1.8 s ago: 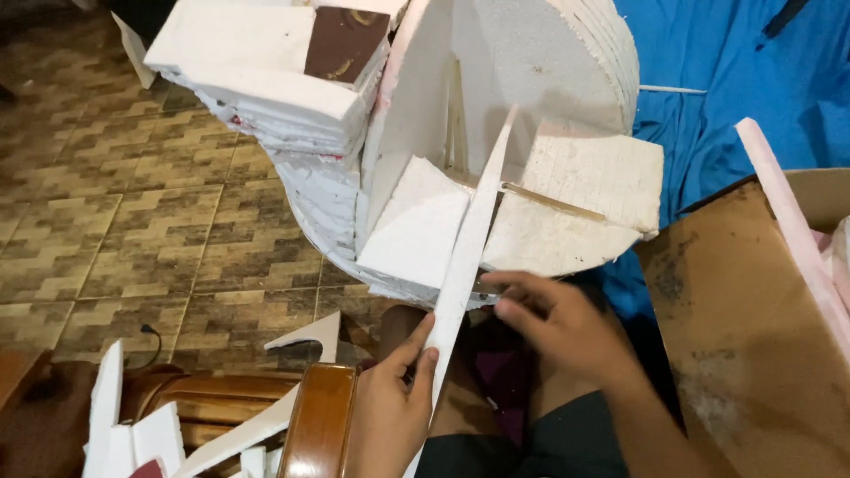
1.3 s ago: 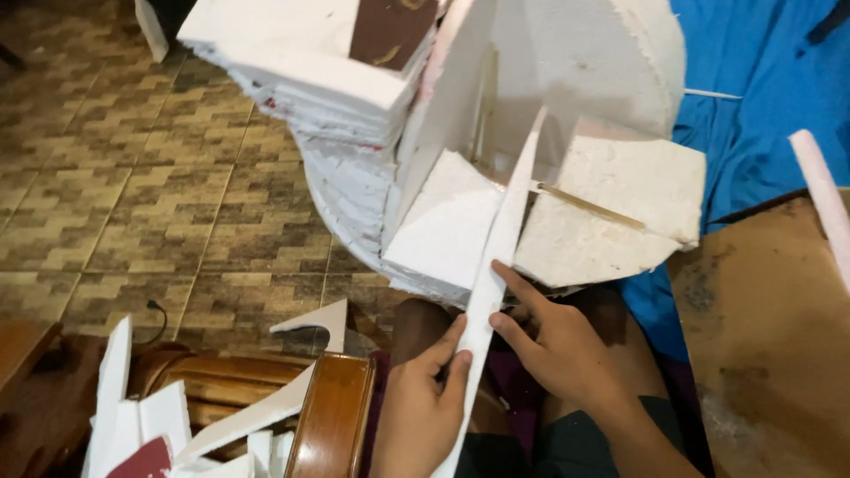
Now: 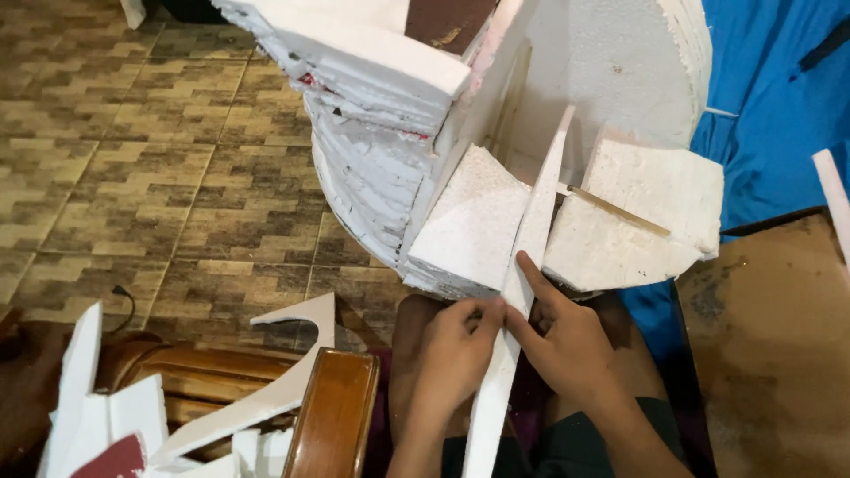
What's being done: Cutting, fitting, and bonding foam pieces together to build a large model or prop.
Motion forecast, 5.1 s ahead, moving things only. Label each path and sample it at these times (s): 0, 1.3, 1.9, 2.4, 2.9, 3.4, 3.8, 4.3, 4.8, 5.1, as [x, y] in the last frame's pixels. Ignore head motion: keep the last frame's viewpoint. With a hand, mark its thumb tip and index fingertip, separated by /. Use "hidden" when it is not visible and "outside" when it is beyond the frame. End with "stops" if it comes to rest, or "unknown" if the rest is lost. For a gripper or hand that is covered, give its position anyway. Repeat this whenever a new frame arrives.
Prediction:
long tapered white foam strip: [515, 303] [514, 301] [515, 302] [398, 379] outside [224, 454] [310, 425] [352, 387] [390, 360] [394, 372]
blue utility knife: hidden hidden hidden outside outside [405, 422] outside outside outside outside
left hand: [500, 305]/[496, 312] [515, 286]/[526, 325] [502, 292]/[526, 311] outside outside outside/[202, 474] outside/[280, 450] [362, 422]/[349, 380] [390, 390]/[394, 353] [384, 397]/[391, 368]
right hand: [508, 313]/[523, 259] [525, 269]/[512, 266] [525, 273]/[506, 258] outside outside [418, 408]/[418, 375] [487, 427]/[452, 354] [528, 421]/[494, 351] [552, 406]/[523, 326] [554, 411]/[529, 337]

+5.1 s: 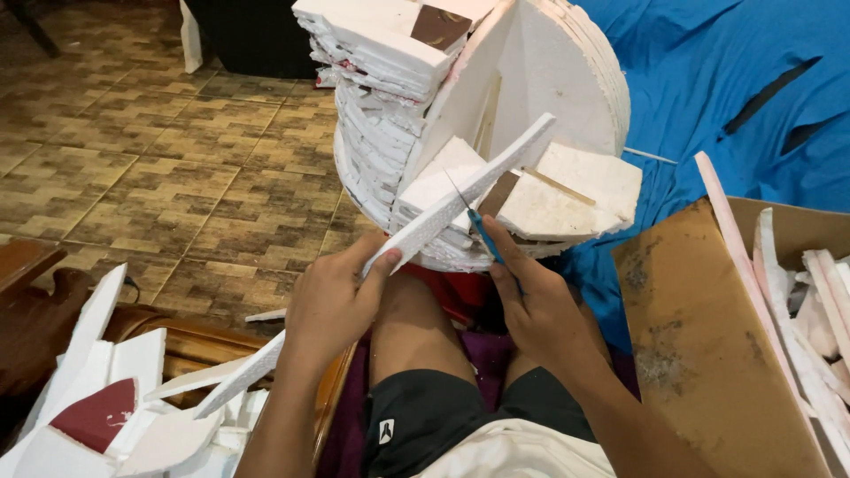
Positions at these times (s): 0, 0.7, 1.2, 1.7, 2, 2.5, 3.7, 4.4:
long tapered white foam strip: [398, 248] [369, 238] [415, 324] [403, 316] [412, 231] [485, 320] [480, 256] [478, 248]
blue utility knife: [485, 236] [551, 216] [536, 240] [517, 255] [529, 270] [778, 155] [585, 161] [573, 180]
short white foam offcut: hidden [551, 143] [529, 176] [508, 191] [491, 184] [699, 156] hidden hidden
left hand: [391, 254]/[396, 255] [368, 236]/[376, 237] [380, 216]/[437, 234] [473, 238]/[454, 229] [449, 233]/[434, 231] [527, 273]/[519, 246] [478, 262]/[487, 282] [474, 246]/[481, 271]
right hand: [499, 270]/[486, 217] [550, 268]/[558, 218] [549, 266]/[544, 215] [532, 282]/[522, 232] [526, 294]/[535, 242] [685, 206]/[737, 176] [542, 182]/[560, 184] [559, 203]/[555, 203]

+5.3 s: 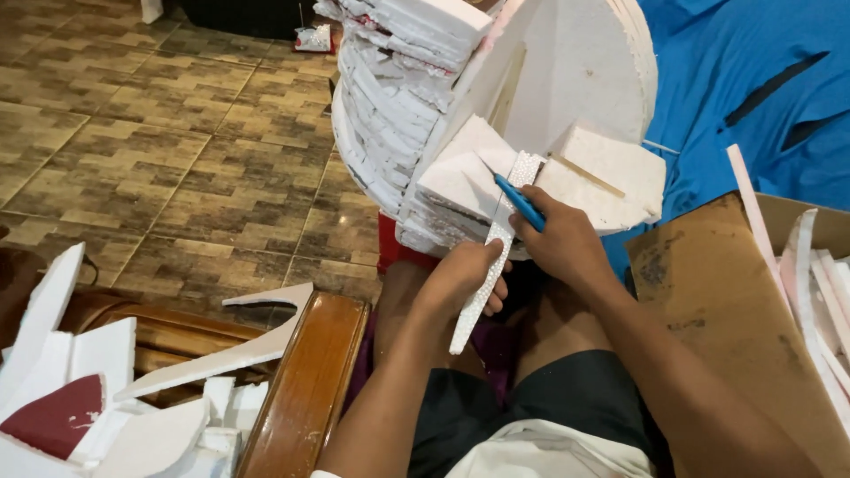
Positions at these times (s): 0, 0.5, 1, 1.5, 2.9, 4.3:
long tapered white foam strip: [498, 247] [495, 250] [492, 259] [494, 256] [537, 282] [530, 291]
blue utility knife: [519, 202] [547, 164] [527, 165] [529, 179] [589, 272] [581, 269]
left hand: [496, 242]/[504, 270] [493, 236]/[500, 267] [495, 237]/[502, 272] [498, 239]/[500, 272] [531, 223]/[547, 244] [527, 233]/[539, 266]
right hand: [518, 223]/[520, 195] [542, 197]/[541, 173] [525, 188]/[521, 188] [533, 208]/[528, 196] [613, 291]/[574, 272] [592, 280]/[570, 254]

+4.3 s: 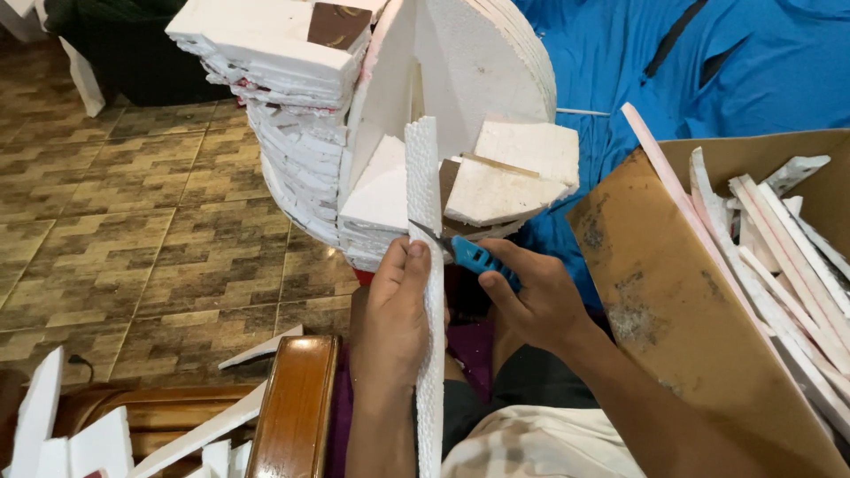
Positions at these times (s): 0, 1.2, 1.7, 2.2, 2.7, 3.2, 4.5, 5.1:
long tapered white foam strip: [432, 292] [434, 292] [428, 300] [431, 301] [435, 300] [443, 310] [414, 314] [406, 312]
blue utility knife: [475, 258] [476, 249] [479, 256] [477, 252] [474, 245] [524, 182] [487, 241] [485, 255]
left hand: [413, 239]/[436, 266] [400, 241]/[430, 235] [412, 229]/[428, 267] [413, 236]/[432, 276] [418, 236]/[442, 268] [426, 263]/[441, 252] [411, 262]/[430, 232] [408, 266]/[426, 227]
right hand: [483, 267]/[466, 245] [484, 261]/[464, 241] [487, 266]/[467, 248] [482, 263]/[467, 242] [477, 255]/[465, 235] [534, 207]/[506, 198] [506, 250]/[477, 211] [510, 263]/[475, 224]

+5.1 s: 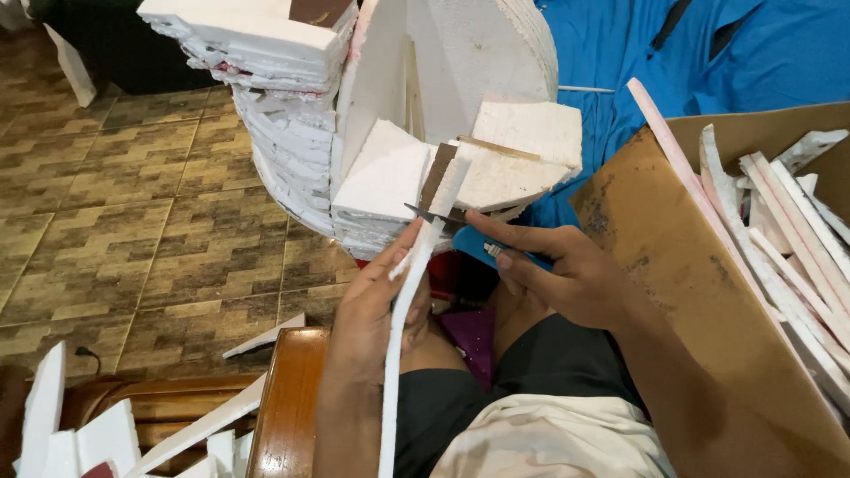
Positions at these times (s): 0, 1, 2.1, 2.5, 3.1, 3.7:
long tapered white foam strip: [402, 305] [393, 306] [433, 278] [405, 263] [437, 249] [423, 250]
blue utility knife: [483, 247] [473, 261] [495, 221] [524, 222] [467, 280] [452, 274]
left hand: [405, 259]/[423, 218] [402, 261]/[424, 215] [424, 251]/[416, 222] [409, 213]/[381, 196] [438, 192]/[421, 197] [422, 195]/[423, 189]
right hand: [509, 255]/[473, 215] [502, 267]/[463, 231] [468, 238]/[459, 223] [487, 233]/[493, 227] [434, 288]/[444, 271] [416, 284]/[431, 271]

